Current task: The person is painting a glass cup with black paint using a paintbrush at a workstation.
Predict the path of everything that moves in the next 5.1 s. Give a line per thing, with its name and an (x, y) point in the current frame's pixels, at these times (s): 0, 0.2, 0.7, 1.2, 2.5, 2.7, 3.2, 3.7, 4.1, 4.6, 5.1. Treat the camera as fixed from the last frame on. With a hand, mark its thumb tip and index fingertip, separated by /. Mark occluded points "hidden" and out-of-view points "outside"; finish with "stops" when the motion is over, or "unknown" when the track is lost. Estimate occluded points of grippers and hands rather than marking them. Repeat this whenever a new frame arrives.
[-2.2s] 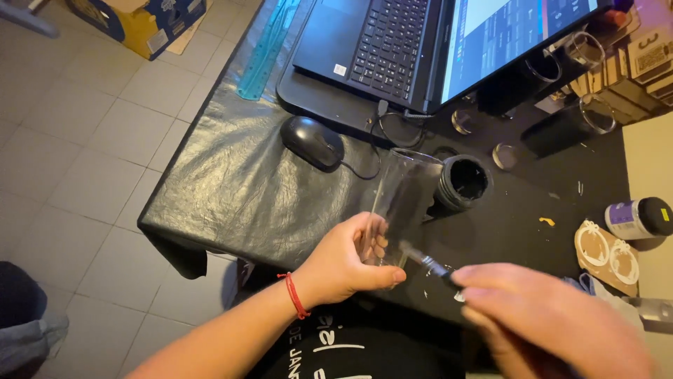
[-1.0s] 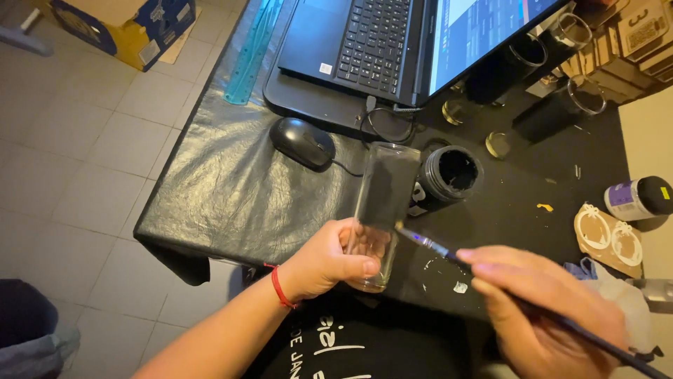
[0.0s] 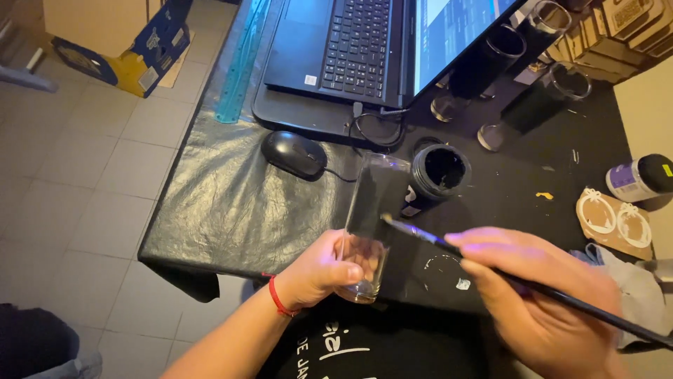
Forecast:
tall glass with black painted band: (372, 226) (374, 230) (374, 229) (378, 232) (385, 232) (387, 236) (383, 233) (365, 227) (352, 221) (353, 222) (365, 230)
black-handled paintbrush: (520, 280) (551, 250) (540, 259) (520, 275) (475, 299) (500, 303) (493, 296) (579, 289) (541, 253) (491, 298) (482, 295)
left hand: (365, 278)/(375, 272) (365, 281)/(378, 267) (367, 283)/(377, 264) (375, 284)/(377, 262) (392, 288)/(375, 267) (391, 291)/(372, 271) (388, 290)/(376, 268) (347, 269)/(368, 271) (321, 258)/(368, 261) (331, 260)/(351, 261) (346, 270)/(361, 285)
right hand: (470, 260)/(464, 255) (509, 231)/(503, 230) (495, 247)/(492, 238) (468, 258)/(455, 244) (464, 295)/(444, 270) (493, 320)/(464, 281) (473, 307)/(447, 270) (595, 297)/(587, 286) (491, 231)/(489, 225) (458, 286)/(442, 263) (458, 314)/(438, 276)

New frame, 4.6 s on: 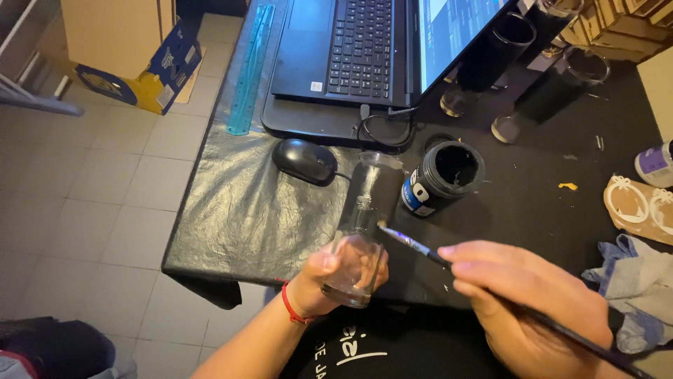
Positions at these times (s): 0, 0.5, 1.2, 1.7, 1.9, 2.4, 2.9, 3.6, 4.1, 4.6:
tall glass with black painted band: (364, 226) (376, 233) (381, 236) (387, 241) (389, 243) (390, 243) (388, 243) (400, 246) stops
black-handled paintbrush: (507, 300) (498, 297) (545, 279) (530, 284) (516, 307) (529, 292) (509, 300) (523, 312) (523, 318) (501, 328)
left hand: (343, 265)/(365, 265) (358, 275)/(375, 289) (364, 284)/(373, 292) (375, 289)/(381, 290) (377, 290)/(383, 289) (380, 289)/(374, 288) (377, 290)/(377, 289) (393, 300)/(390, 281) (398, 302)/(383, 286) (396, 300)/(392, 279)
right hand: (473, 288)/(454, 265) (475, 316)/(450, 279) (501, 272)/(490, 262) (495, 286)/(467, 260) (483, 312)/(457, 289) (499, 303)/(470, 278) (481, 310)/(450, 279) (503, 325)/(467, 300) (490, 319)/(462, 302) (489, 341)/(459, 296)

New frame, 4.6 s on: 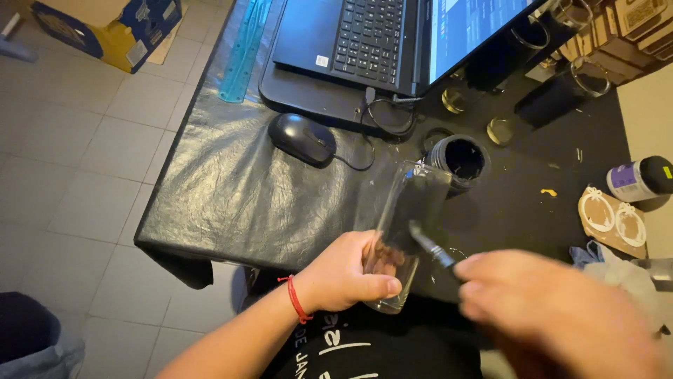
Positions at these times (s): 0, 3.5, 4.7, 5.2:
tall glass with black painted band: (406, 236) outside (621, 353) (610, 310)
black-handled paintbrush: (505, 321) outside outside outside
left hand: (402, 289)/(393, 268) outside outside outside/(568, 357)
right hand: (488, 333)/(467, 288) outside outside outside

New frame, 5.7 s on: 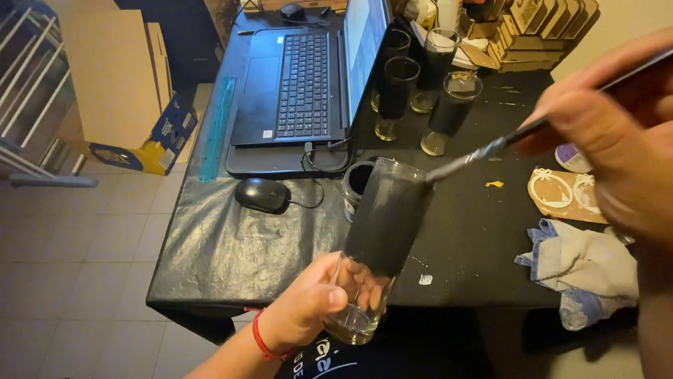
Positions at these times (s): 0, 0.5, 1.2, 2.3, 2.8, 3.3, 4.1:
tall glass with black painted band: (376, 248) (382, 241) (371, 233) (364, 238) (402, 272) (427, 266) (406, 244)
black-handled paintbrush: (563, 116) (541, 163) (525, 186) (573, 130) (599, 299) (510, 252) (442, 209)
left hand: (347, 297)/(369, 315) (361, 297)/(371, 291) (366, 294)/(355, 279) (358, 302)/(342, 268) (399, 333)/(397, 288) (432, 307)/(428, 258) (411, 291)/(404, 246)
right hand: (553, 84)/(559, 93) (523, 146)/(534, 136) (465, 193)/(463, 197) (585, 103)/(571, 122) (571, 329)/(554, 310) (514, 259)/(497, 255) (445, 209)/(440, 193)

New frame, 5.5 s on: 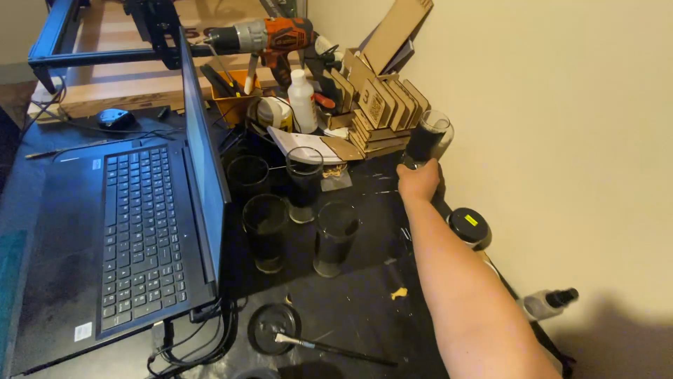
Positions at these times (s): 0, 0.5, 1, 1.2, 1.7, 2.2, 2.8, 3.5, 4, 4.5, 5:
black-handled paintbrush: (336, 351) (336, 351) (336, 351) (347, 353) (401, 345) outside (623, 342) (472, 273) (446, 274) (503, 257) (564, 351)
open jar of black paint: (256, 375) (256, 375) (256, 375) (256, 375) outside (410, 315) (419, 306) stops
tall glass with black painted band: (333, 240) (333, 240) (333, 240) (333, 240) (333, 240) (333, 240) (330, 242) (327, 365) (317, 363) (324, 357) outside
right hand: (400, 168)/(432, 161) (394, 171)/(417, 167) (380, 362)/(369, 342) outside/(345, 352) outside outside (640, 370)/(617, 350) (478, 304)/(477, 311) (442, 297)/(470, 318) (501, 274)/(497, 271) (569, 370)/(586, 364)

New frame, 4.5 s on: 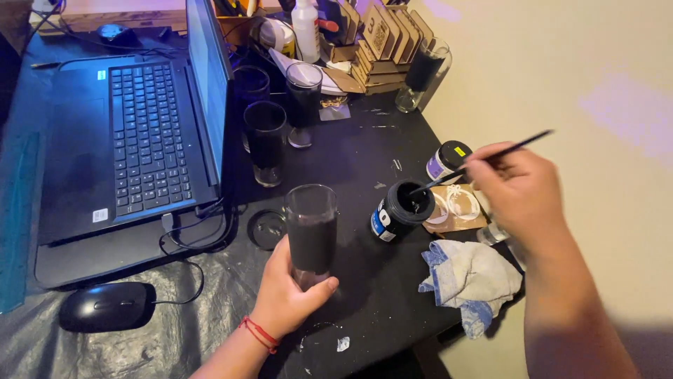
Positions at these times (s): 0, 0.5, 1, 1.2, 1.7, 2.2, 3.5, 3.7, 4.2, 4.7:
black-handled paintbrush: (478, 163) (515, 232) (440, 311) (423, 309) (425, 329) (429, 330) (430, 348) (456, 332) (452, 331) (461, 284)
tall glass with black painted band: (312, 237) (328, 258) (329, 271) (327, 272) (322, 268) (323, 273) (322, 273) (323, 274) (327, 273) (334, 267)
left hand: (335, 277)/(319, 245) (338, 294)/(352, 290) (318, 306)/(350, 302) (316, 308)/(348, 307) (310, 307)/(338, 320) (309, 314)/(337, 332) (303, 310)/(324, 330) (305, 313)/(330, 339) (312, 314)/(338, 331) (331, 311)/(346, 309)
right hand: (470, 165)/(468, 164) (512, 231)/(526, 225) (415, 314)/(420, 305) (389, 304)/(393, 295) (391, 327)/(390, 321) (392, 321)/(389, 315) (395, 340)/(387, 339) (421, 333)/(418, 325) (400, 315)/(401, 316) (412, 266)/(411, 267)

